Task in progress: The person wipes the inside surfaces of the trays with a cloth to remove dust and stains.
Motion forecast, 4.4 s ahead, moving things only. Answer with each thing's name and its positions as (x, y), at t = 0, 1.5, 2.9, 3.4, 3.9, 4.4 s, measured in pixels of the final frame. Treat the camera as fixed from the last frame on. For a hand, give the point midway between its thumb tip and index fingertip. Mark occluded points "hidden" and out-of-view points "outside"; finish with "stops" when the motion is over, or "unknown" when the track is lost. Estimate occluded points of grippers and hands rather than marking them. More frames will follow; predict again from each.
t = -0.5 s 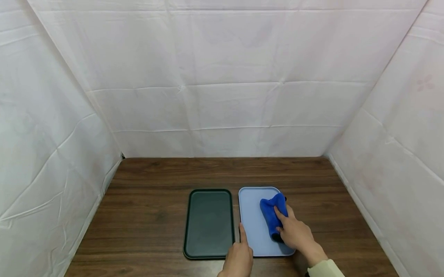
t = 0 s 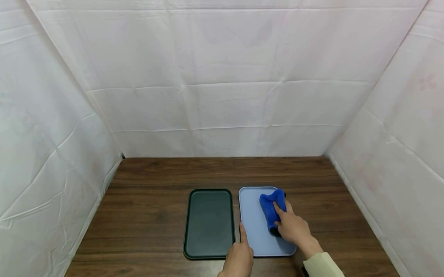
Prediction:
blue cleaning cloth: (273, 210) (270, 202) (259, 202) (254, 202) (251, 203) (250, 205)
right hand: (274, 210) (270, 203) (259, 202) (255, 203) (248, 204) (247, 203)

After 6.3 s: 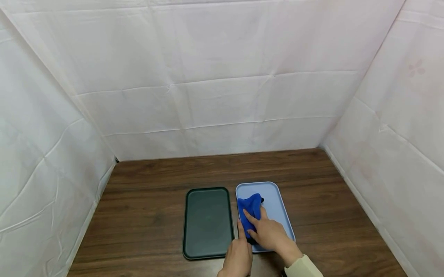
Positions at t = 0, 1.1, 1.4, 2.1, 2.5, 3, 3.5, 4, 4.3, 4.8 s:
blue cleaning cloth: (250, 215) (258, 218) (264, 219) (274, 219) (274, 220) (274, 220) (274, 217) (271, 209) (270, 204) (269, 199)
right hand: (246, 218) (256, 221) (262, 221) (271, 221) (272, 222) (271, 221) (271, 218) (269, 210) (269, 206) (267, 202)

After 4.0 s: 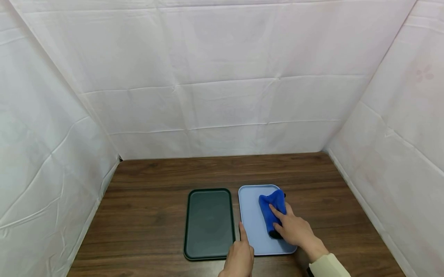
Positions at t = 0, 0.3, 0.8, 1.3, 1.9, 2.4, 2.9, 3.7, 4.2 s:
blue cleaning cloth: (273, 212) (272, 207) (271, 202) (268, 206) (263, 215) (259, 219) (261, 220) (280, 207) (299, 199)
right hand: (271, 213) (271, 208) (269, 204) (267, 208) (262, 217) (259, 222) (261, 216) (280, 199) (298, 192)

